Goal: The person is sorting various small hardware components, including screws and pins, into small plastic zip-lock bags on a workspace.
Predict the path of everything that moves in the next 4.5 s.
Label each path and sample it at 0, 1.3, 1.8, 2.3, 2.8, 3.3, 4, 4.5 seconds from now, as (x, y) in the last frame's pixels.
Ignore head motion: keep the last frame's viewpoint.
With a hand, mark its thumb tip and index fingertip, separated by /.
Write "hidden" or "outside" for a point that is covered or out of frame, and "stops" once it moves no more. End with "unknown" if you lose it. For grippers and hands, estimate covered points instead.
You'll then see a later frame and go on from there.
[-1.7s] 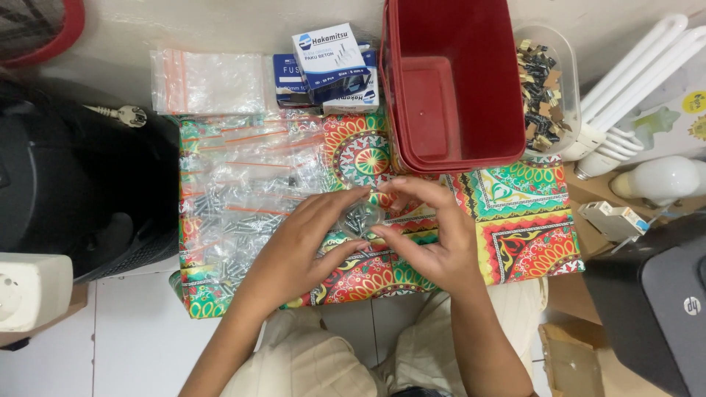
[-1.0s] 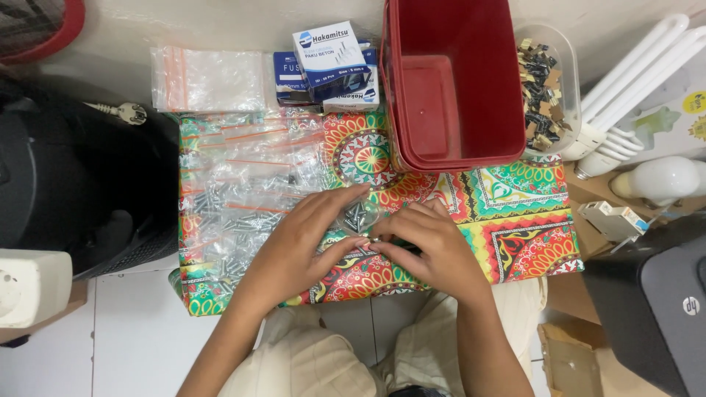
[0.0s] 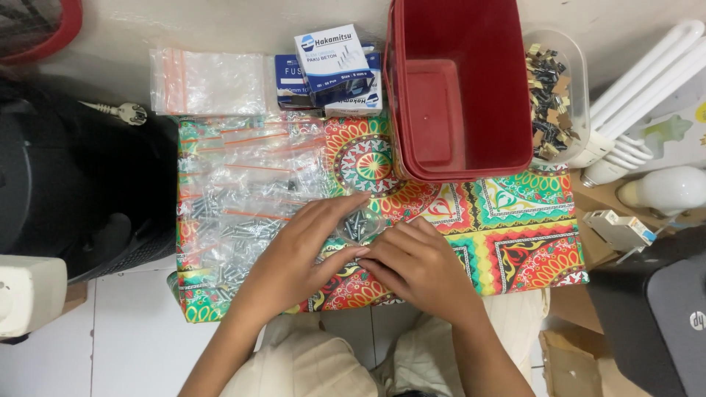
small zip-lock bag of screws: (360, 225) (399, 253) (390, 243) (391, 249) (396, 255) (395, 254) (400, 255) (403, 254)
left hand: (364, 250)/(367, 200) (384, 247)/(390, 173) (367, 223)/(369, 227) (382, 234)/(385, 235) (388, 243)/(390, 252) (387, 241)/(391, 243) (389, 250)/(399, 247) (378, 254)/(380, 251)
right hand: (361, 260)/(367, 257) (377, 275)/(380, 253) (374, 273)/(378, 252) (408, 235)/(398, 231) (407, 238)/(393, 244) (410, 240)/(405, 241) (404, 251)/(403, 246) (425, 248)/(426, 242)

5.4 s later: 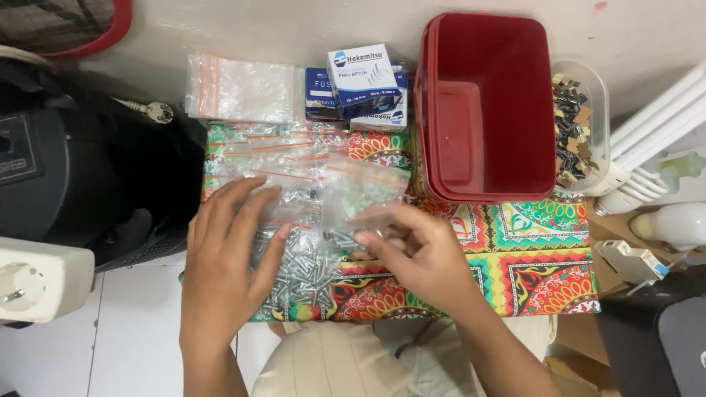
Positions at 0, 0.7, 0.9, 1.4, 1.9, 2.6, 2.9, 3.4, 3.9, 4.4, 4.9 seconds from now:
small zip-lock bag of screws: (360, 204) (310, 194) (314, 195) (308, 194) stops
red plastic bucket: (485, 108) (485, 108) (485, 108) (485, 108) (485, 108) (485, 108) (485, 108) (471, 120) (515, 136) (660, 116) (631, 126)
clear plastic tub of small components: (575, 128) (575, 128) (575, 128) (575, 128) (575, 128) (575, 128) (575, 128) (552, 139) (511, 128) (475, 119) (472, 124)
left hand: (284, 227)/(276, 192) (305, 238)/(271, 182) (320, 237)/(288, 180) (306, 233)/(281, 178) (306, 238)/(281, 180) (351, 245)/(330, 176) (452, 254)/(476, 178) (435, 207)/(442, 201) (457, 249)/(464, 241) (584, 191)/(589, 164) (543, 195)/(594, 127)
right hand: (361, 240)/(354, 223) (312, 224)/(339, 175) (331, 200)/(356, 144) (295, 227)/(290, 166) (297, 228)/(284, 175) (392, 278)/(375, 263) (574, 217)/(613, 193) (549, 200)/(550, 200) (495, 222)/(512, 193) (472, 243)/(481, 231) (504, 226)/(506, 205)

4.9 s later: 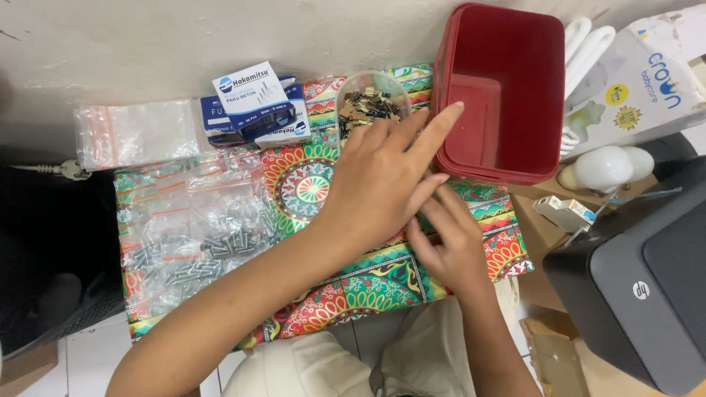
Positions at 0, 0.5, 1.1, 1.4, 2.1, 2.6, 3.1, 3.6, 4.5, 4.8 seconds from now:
red plastic bucket: (500, 95) (504, 89) (462, 97) (459, 91) stops
clear plastic tub of small components: (373, 119) (373, 139) (358, 131) (358, 126) (345, 119) stops
handful of black components with tan tabs: hidden hidden hidden hidden hidden hidden hidden (343, 102) (289, 190) (285, 185)
left hand: (440, 176)/(456, 105) (360, 206)/(349, 174) (362, 197)/(340, 179) (366, 193)/(351, 161) (332, 230)/(322, 197) (318, 223)/(302, 197) (313, 220)/(297, 198) (297, 216)/(285, 191) (285, 211)/(266, 180) (302, 219)/(272, 178)
right hand: (415, 213)/(410, 193) (459, 197)/(467, 197) (457, 186)/(478, 163) (463, 184)/(512, 147) (361, 148)/(342, 107) (355, 149)/(343, 116) (362, 116)/(339, 101) (339, 94)/(321, 80) (291, 171)/(269, 163) (295, 163)/(275, 161)

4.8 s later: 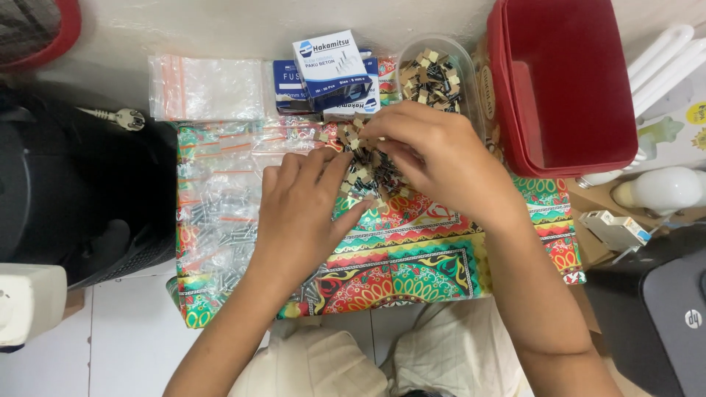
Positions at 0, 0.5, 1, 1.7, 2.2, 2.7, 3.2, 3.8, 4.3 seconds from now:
black component with tan tab: hidden hidden (390, 190) (379, 203) (382, 234) (389, 251) hidden hidden hidden
black component with tan tab: hidden hidden hidden hidden (404, 197) (406, 223) (417, 231) (384, 241) (390, 243)
left hand: (371, 200)/(346, 155) (366, 246)/(380, 212) (384, 249)/(380, 203) (383, 250)/(352, 246) (380, 250)/(350, 252) (375, 242)/(355, 251) (372, 241)/(361, 238) (383, 259)/(368, 240) (382, 250)/(384, 227)
right hand: (383, 142)/(365, 137) (388, 206)/(387, 189) (404, 196)/(402, 189) (388, 211)/(383, 201) (417, 210)/(408, 199) (421, 222)/(411, 218) (427, 230)/(418, 229) (394, 242)/(390, 235) (415, 238)/(410, 234)

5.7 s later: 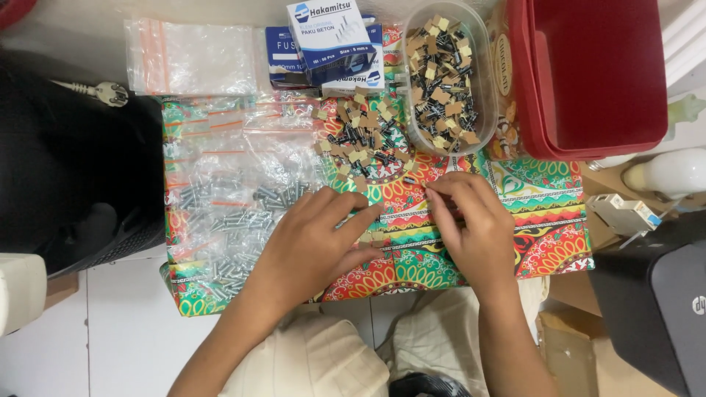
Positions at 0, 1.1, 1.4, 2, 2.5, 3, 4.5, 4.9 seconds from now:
black component with tan tab: (416, 183) (384, 225) (380, 229) stops
black component with tan tab: (404, 161) (404, 161) (404, 161) (422, 205) (398, 230) (391, 225) (385, 231) (385, 231)
black component with tan tab: hidden hidden hidden (399, 158) (399, 158) (399, 158) (403, 173) (411, 216)
right hand: (431, 188)/(429, 187) (390, 243)/(392, 232) (405, 224)/(406, 209) (421, 216)/(425, 212) (396, 240)/(403, 239) (396, 237)/(397, 226) (406, 188)/(403, 173) (411, 225)/(415, 219)

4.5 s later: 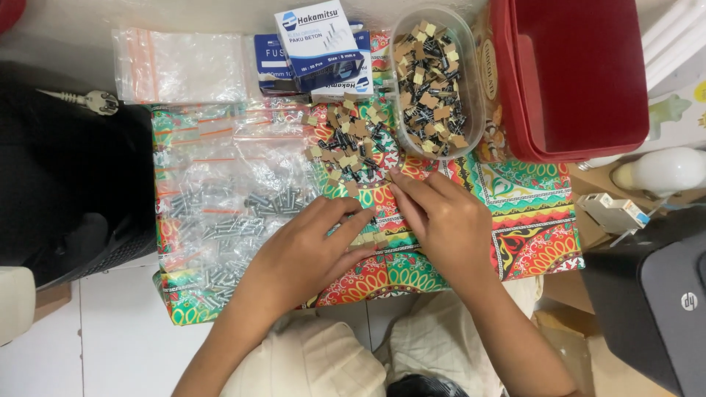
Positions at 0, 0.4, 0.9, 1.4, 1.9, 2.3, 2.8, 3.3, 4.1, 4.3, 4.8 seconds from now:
black component with tan tab: (393, 173) (401, 216) (385, 231) (380, 233) stops
black component with tan tab: hidden hidden hidden hidden (371, 176) (391, 184) (397, 223) (389, 231) stops
black component with tan tab: hidden hidden hidden hidden hidden hidden hidden hidden (378, 168) (390, 172) (419, 215)
right hand: (396, 188)/(393, 173) (402, 224)/(405, 219) (390, 254)/(388, 235) (384, 258)/(383, 235) (366, 183)/(379, 178) (410, 199)/(413, 195) (414, 221)/(397, 219) (392, 220)/(390, 213) (381, 179)/(387, 177) (402, 188)/(405, 177) (433, 220)/(421, 216)

